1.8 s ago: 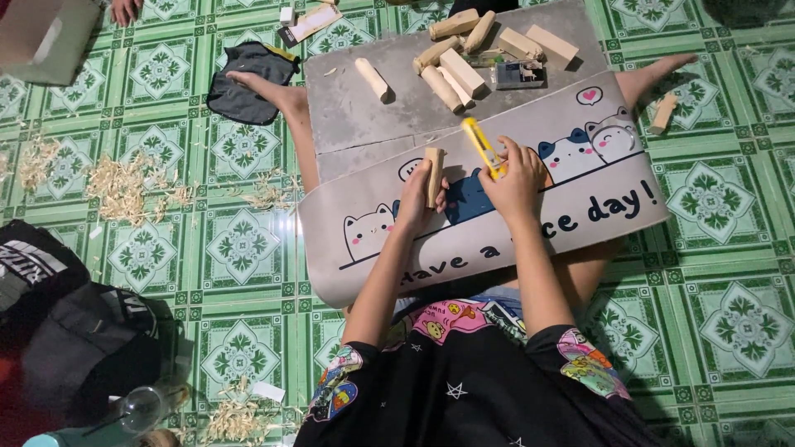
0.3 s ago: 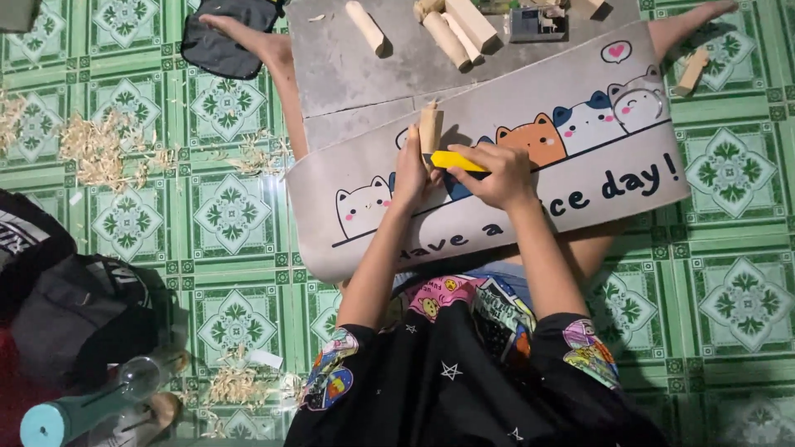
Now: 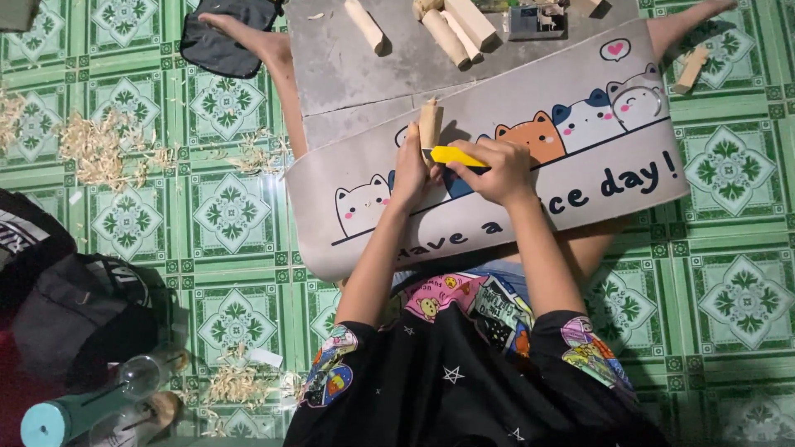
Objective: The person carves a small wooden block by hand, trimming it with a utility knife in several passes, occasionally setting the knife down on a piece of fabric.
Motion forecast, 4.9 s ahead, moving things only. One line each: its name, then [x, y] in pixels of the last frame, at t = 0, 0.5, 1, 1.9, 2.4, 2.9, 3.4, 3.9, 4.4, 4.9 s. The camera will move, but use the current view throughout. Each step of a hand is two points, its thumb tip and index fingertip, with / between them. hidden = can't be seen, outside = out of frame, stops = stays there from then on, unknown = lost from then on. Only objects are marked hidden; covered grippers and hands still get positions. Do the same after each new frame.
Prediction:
small wooden block: [430, 129] [431, 124] [433, 130] [433, 137] [428, 129] [437, 131] [438, 129] [457, 143] [438, 137] [441, 132]
yellow utility knife: [461, 156] [461, 151] [462, 154] [509, 101] [483, 124] [464, 149] [464, 146] [519, 104] [469, 150] [473, 138]
left hand: [408, 122]/[435, 133] [410, 121]/[441, 135] [411, 120]/[440, 144] [413, 131]/[432, 125] [410, 119]/[430, 115] [421, 119]/[435, 108] [423, 121]/[438, 106] [453, 155]/[455, 126] [423, 118]/[436, 102] [448, 150]/[448, 127]
right hand: [448, 162]/[452, 146] [450, 157]/[455, 144] [449, 157]/[455, 142] [490, 112]/[505, 105] [471, 132]/[479, 115] [448, 156]/[458, 135] [453, 152]/[456, 132] [507, 105]/[515, 91] [453, 152]/[462, 137] [477, 124]/[486, 112]

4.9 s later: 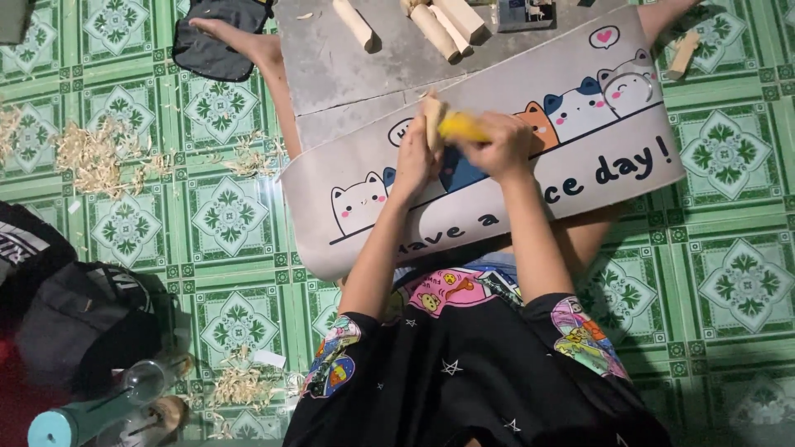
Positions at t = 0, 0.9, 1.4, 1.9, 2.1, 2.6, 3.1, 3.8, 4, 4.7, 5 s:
yellow utility knife: [465, 128] [460, 136] [463, 127] [490, 93] [487, 92] [492, 87] [491, 93] [492, 92] [491, 98] [487, 98] [485, 103]
left hand: [441, 141]/[440, 118] [404, 116]/[422, 96] [417, 118]/[429, 95] [413, 116]/[427, 91] [419, 117]/[421, 91] [435, 121]/[433, 101] [430, 122]/[433, 103] stops
right hand: [468, 114]/[477, 102] [441, 141]/[454, 124] [444, 131]/[457, 114] [475, 90]/[489, 81] [474, 90]/[489, 81] [471, 93]/[487, 82] [474, 91]/[485, 84] [475, 91]/[487, 83] [474, 95]/[483, 85] [468, 100]/[479, 90] [468, 100]/[479, 90]

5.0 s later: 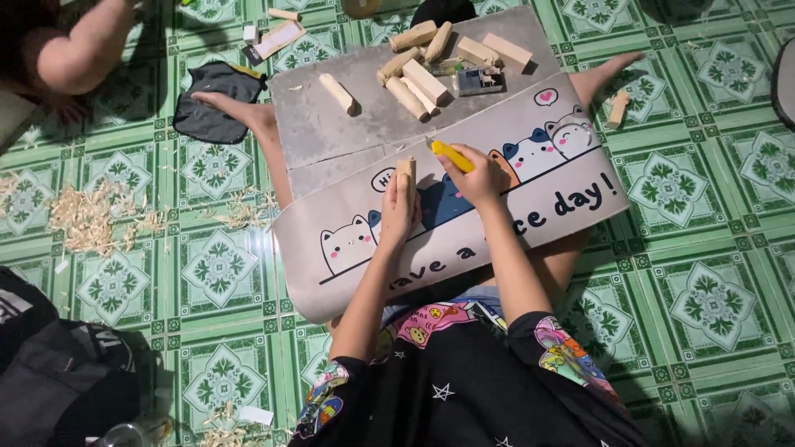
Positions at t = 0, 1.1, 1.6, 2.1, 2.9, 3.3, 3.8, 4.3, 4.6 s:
small wooden block: [406, 180] [406, 180] [405, 179] [404, 179] [404, 179] [405, 182] [410, 159] stops
yellow utility knife: [452, 156] [451, 156] [449, 156] [450, 156] [449, 157] [448, 159] [449, 163] [439, 175] [440, 168]
left hand: [401, 175]/[406, 160] [400, 175]/[406, 159] [397, 176]/[405, 162] [389, 172]/[406, 173] [390, 175]/[401, 165] [391, 175]/[401, 164] [399, 152]/[406, 149] [395, 152]/[409, 145] [400, 154]/[412, 143]
right hand: [437, 154]/[446, 147] [437, 155]/[445, 147] [435, 158]/[444, 151] [436, 155]/[443, 149] [434, 155]/[442, 149] [434, 156]/[441, 150] [434, 162]/[441, 154] [422, 175]/[432, 165] [423, 173]/[432, 162]

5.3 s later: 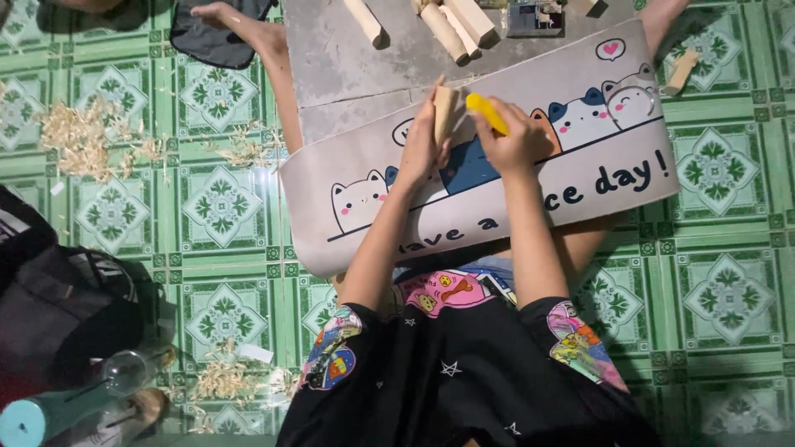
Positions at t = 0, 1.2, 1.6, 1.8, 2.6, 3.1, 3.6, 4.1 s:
yellow utility knife: [488, 114] [471, 126] [470, 126] [471, 125] [490, 118] [470, 128] [489, 103] [472, 127]
left hand: [428, 105]/[441, 80] [430, 104]/[445, 77] [429, 104]/[444, 78] [429, 104]/[445, 79] [431, 104]/[443, 85] [430, 103]/[445, 87] [438, 115]/[460, 108] [430, 114]/[430, 88]
right hand: [477, 106]/[490, 93] [452, 123]/[467, 111] [451, 123]/[467, 109] [453, 123]/[468, 108] [471, 117]/[492, 123] [447, 134]/[476, 128] [481, 97]/[498, 107] [454, 128]/[477, 132]

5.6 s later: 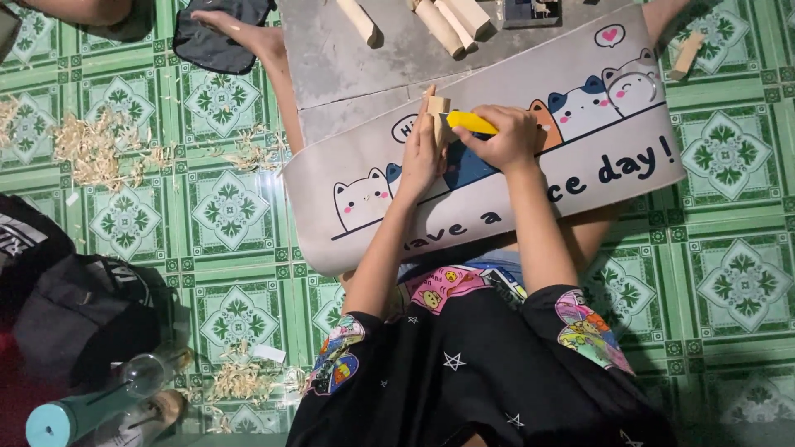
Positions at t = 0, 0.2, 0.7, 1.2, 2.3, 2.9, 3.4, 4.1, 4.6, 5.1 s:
small wooden block: [437, 122] [439, 122] [437, 118] [444, 129] [433, 124] [415, 161] [413, 144] hidden hidden [386, 21]
yellow utility knife: [473, 123] [475, 130] [477, 132] [515, 99] [556, 139] [511, 163] [519, 158] hidden hidden hidden
cat-print desk mat: [487, 147] [487, 147] [487, 147] [487, 147] [487, 147] [487, 147] [484, 136] [507, 63] [483, 41] [504, 54]
left hand: [427, 112]/[432, 86] [429, 113]/[434, 87] [426, 111]/[433, 87] [432, 124]/[445, 99] [425, 118]/[426, 89] [426, 170]/[394, 146] [420, 147]/[398, 120] [426, 22]/[413, 19] [405, 7]/[391, 6] [401, 19]/[345, 4]
right hand: [452, 126]/[472, 120] [451, 132]/[473, 124] [451, 126]/[471, 122] [490, 82]/[505, 89] [493, 107]/[512, 96] [484, 136]/[497, 117] [482, 120]/[494, 103] unknown

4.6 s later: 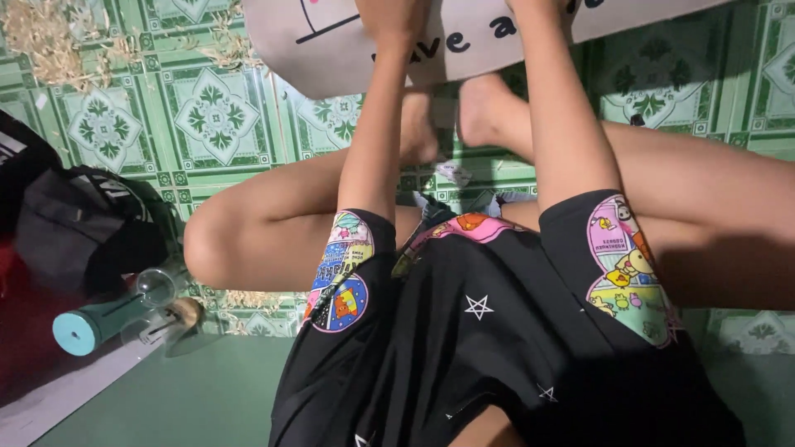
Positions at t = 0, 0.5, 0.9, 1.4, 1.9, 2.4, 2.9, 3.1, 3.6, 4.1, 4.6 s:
small wooden block: hidden [372, 4] [367, 60] [370, 97] [351, 168] [297, 175] [209, 127] [188, 63] [213, 70] [222, 117] [364, 151]
yellow utility knife: hidden hidden [481, 66] [478, 118] stops
cat-print desk mat: [472, 31] [489, 42] [472, 83] [433, 113] [462, 111] [472, 132] [468, 121] [461, 121] [454, 115] [464, 117] [471, 124]
left hand: outside [387, 2]/outside [376, 51]/[340, 59] [395, 83]/[360, 99] [369, 157]/[335, 157] [286, 158]/[299, 155] [262, 126]/[235, 117] [246, 87]/[224, 75] [242, 86]/[224, 74] [241, 108]/[230, 111] [368, 164]/[362, 128]

